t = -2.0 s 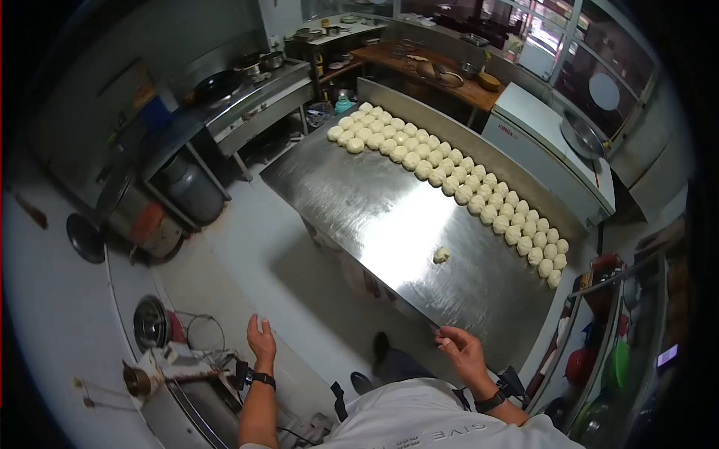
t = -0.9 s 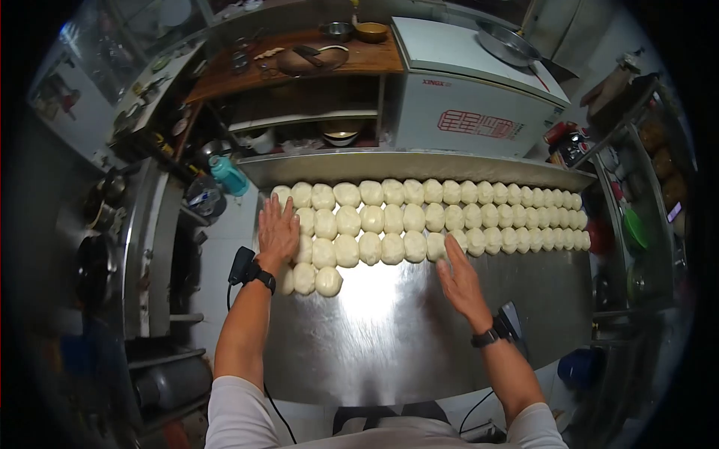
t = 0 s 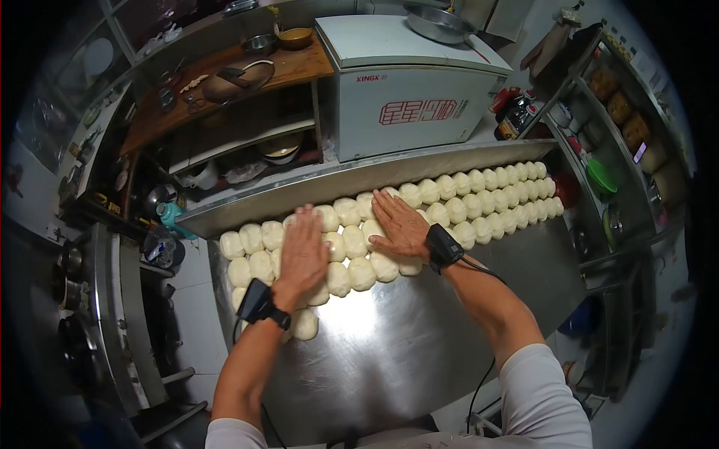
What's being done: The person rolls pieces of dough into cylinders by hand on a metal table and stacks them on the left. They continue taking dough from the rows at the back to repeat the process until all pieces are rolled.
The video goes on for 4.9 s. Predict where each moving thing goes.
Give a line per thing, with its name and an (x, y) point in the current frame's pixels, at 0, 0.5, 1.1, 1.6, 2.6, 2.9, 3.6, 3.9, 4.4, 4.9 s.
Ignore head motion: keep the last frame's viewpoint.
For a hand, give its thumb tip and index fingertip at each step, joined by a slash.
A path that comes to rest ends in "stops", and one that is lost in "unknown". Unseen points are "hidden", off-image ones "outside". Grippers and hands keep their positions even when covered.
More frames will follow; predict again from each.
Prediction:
left hand: (327, 243)/(314, 212) (361, 234)/(348, 206) (389, 254)/(372, 223) (358, 235)/(328, 210) (447, 209)/(431, 182) (455, 224)/(435, 199) (436, 214)/(413, 190) (436, 213)/(413, 189) (493, 198)/(479, 176) (499, 214)/(483, 192)
right hand: (372, 240)/(376, 203) (375, 242)/(377, 204) (386, 252)/(380, 219) (383, 252)/(381, 219) (447, 210)/(440, 183) (456, 226)/(445, 200) (464, 224)/(462, 194) (465, 220)/(464, 190) (495, 201)/(487, 175) (501, 216)/(493, 193)

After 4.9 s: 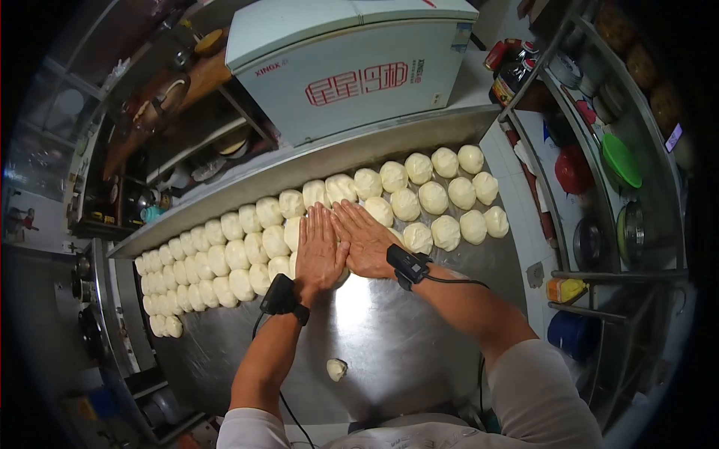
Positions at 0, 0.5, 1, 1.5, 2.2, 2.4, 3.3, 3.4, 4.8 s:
left hand: (349, 243)/(326, 212) (357, 246)/(331, 214) (398, 203)/(379, 171) (411, 223)/(388, 191) (462, 189)/(441, 158) (469, 221)/(447, 189) (417, 232)/(385, 205) (419, 232)/(388, 205) (199, 391)/(189, 379)
right hand: (345, 248)/(336, 214) (367, 250)/(359, 213) (396, 205)/(389, 172) (421, 226)/(412, 187) (458, 189)/(449, 159) (467, 212)/(457, 180) (413, 198)/(411, 164) (410, 201)/(407, 168) (287, 423)/(284, 409)

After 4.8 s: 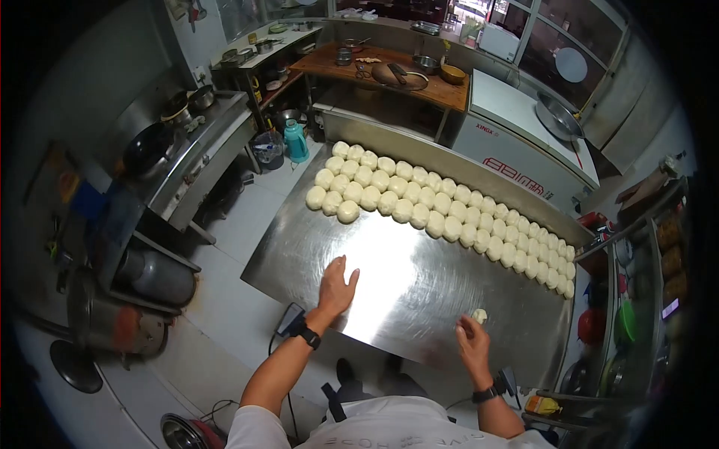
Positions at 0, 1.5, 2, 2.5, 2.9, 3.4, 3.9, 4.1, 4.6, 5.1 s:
pale dough piece: (316, 198) (298, 201) (289, 240) (297, 244) (295, 250) (298, 248) (282, 256) (277, 263) (294, 244) (300, 231)
pale dough piece: (331, 203) (315, 208) (371, 290) (368, 284) (360, 284) (357, 279) (359, 298) (356, 304) (366, 273) (309, 242)
left hand: (357, 272)/(342, 257) (297, 204)/(296, 198) (313, 254)/(312, 225) (318, 253)/(314, 221) (330, 261)/(332, 233) (327, 253)/(332, 226) (292, 270)/(298, 242) (288, 281)/(295, 254) (297, 260)/(298, 246) (302, 216)/(297, 207)
right hand: (458, 330)/(462, 317) (315, 217)/(320, 210) (354, 278)/(380, 262) (361, 263)/(386, 247) (353, 264)/(376, 248) (353, 258)/(374, 243) (340, 293)/(358, 274) (336, 304)/(353, 283) (355, 280)/(365, 274) (342, 225)/(346, 232)

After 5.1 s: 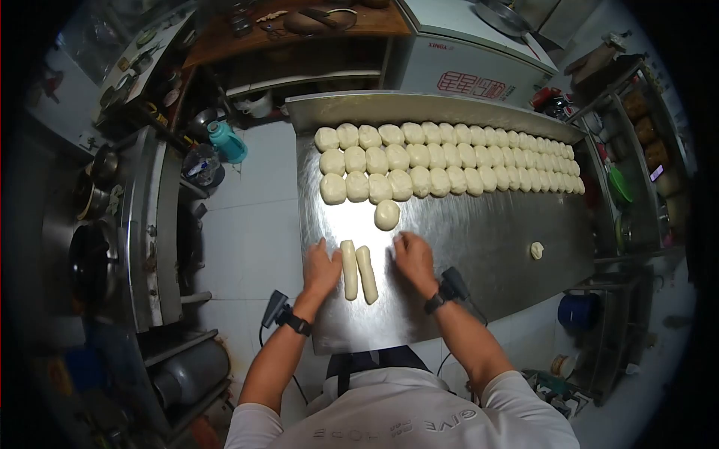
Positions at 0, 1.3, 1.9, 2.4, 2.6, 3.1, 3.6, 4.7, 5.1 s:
pale dough piece: (386, 214) (483, 309) (481, 293) (475, 277) (476, 302) (475, 311) (474, 300) (377, 271) (377, 271)
pale dough piece: (333, 189) (405, 314) (421, 292) (428, 282) (416, 310) (414, 320) (415, 315) (337, 273) (336, 272)
left hand: (339, 251)/(319, 239) (427, 339)/(414, 304) (453, 288)/(448, 260) (453, 271)/(452, 243) (439, 328)/(438, 298) (435, 336)/(428, 304) (429, 332)/(434, 304) (338, 281)/(327, 258) (315, 190)/(306, 184)
right hand: (396, 238)/(399, 240) (462, 321)/(474, 291) (461, 287)/(470, 260) (460, 259)/(467, 234) (456, 323)/(458, 297) (453, 334)/(454, 307) (455, 324)/(458, 298) (381, 249)/(391, 242) (343, 189)/(365, 178)

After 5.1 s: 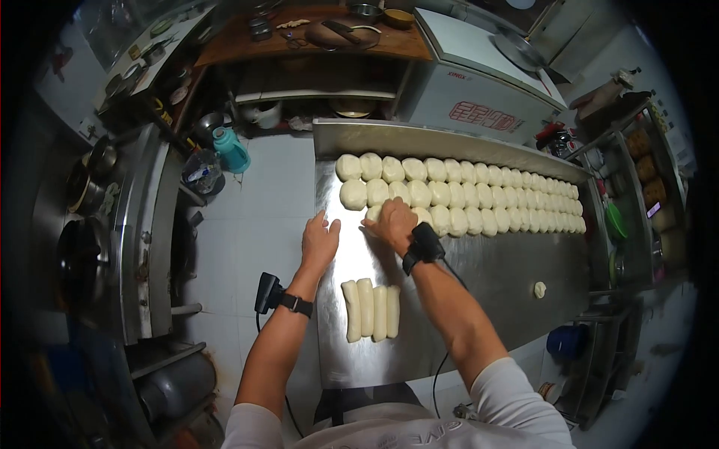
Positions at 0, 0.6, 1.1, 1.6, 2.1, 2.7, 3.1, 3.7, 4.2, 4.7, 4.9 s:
pale dough piece: (377, 219) (454, 297) (486, 316) (482, 314) (480, 314) (485, 344) (487, 323) (376, 310) stops
pale dough piece: (354, 194) (363, 204) (433, 324) (445, 314) (446, 315) (426, 361) (426, 343) (361, 310) stops
pale dough piece: (348, 167) (348, 167) (348, 167) (348, 167) (348, 167) (348, 167) (348, 167) (348, 167) (348, 167) (334, 170) (314, 205)
pale dough piece: (371, 166) (371, 166) (371, 166) (371, 166) (371, 166) (371, 166) (371, 166) (371, 166) (369, 165) (349, 170) (331, 209)
left hand: (335, 222)/(323, 213) (364, 211)/(355, 201) (459, 320)/(447, 286) (471, 302)/(460, 271) (471, 306)/(465, 278) (448, 383)/(446, 351) (447, 351)/(437, 326) (362, 318)/(349, 305) (330, 330)/(322, 316) (313, 325)/(309, 315) (299, 286)/(286, 268)
right hand: (364, 223)/(387, 213) (449, 305)/(457, 286) (469, 310)/(483, 283) (474, 294)/(485, 271) (470, 298)/(475, 274) (470, 365)/(477, 339) (479, 336)/(478, 318) (375, 322)/(382, 310) (364, 175)/(376, 161) (336, 176)/(348, 166) (321, 212)/(332, 203)

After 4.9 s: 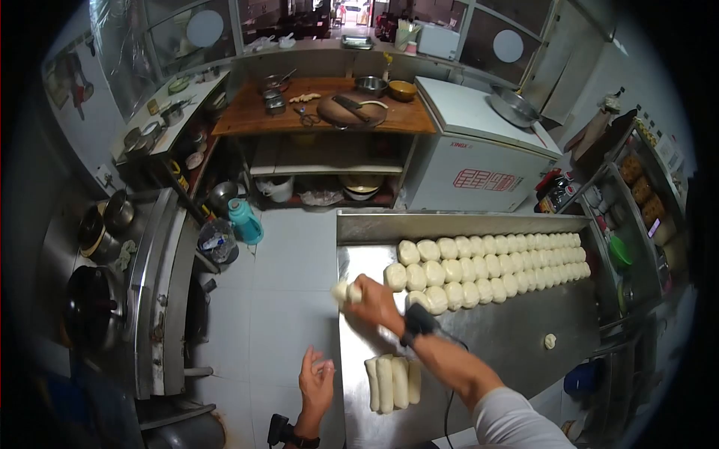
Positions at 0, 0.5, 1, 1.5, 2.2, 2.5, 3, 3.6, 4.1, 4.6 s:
pale dough piece: (340, 292) (463, 395) (459, 401) (455, 407) (458, 388) (448, 424) (444, 413) (391, 379) (385, 379) (383, 385)
pale dough piece: (355, 293) (496, 375) (511, 387) (507, 393) (505, 379) (509, 402) (487, 382) (410, 380) stops
left hand: (327, 364)/(314, 347) (469, 401)/(456, 384) (487, 393)/(472, 365) (484, 411)/(474, 384) (480, 377)/(474, 354) (472, 437)/(469, 411) (462, 419)/(452, 408) (402, 394)/(381, 374) (411, 399)/(382, 372) (366, 419)/(347, 399)
right hand: (348, 299)/(357, 289) (492, 388)/(495, 373) (502, 386)/(512, 361) (496, 402)/(502, 378) (498, 369)/(504, 348) (498, 428)/(502, 403) (484, 379)/(483, 371) (423, 392)/(423, 382) (413, 279)/(421, 269) (394, 259)/(404, 243)

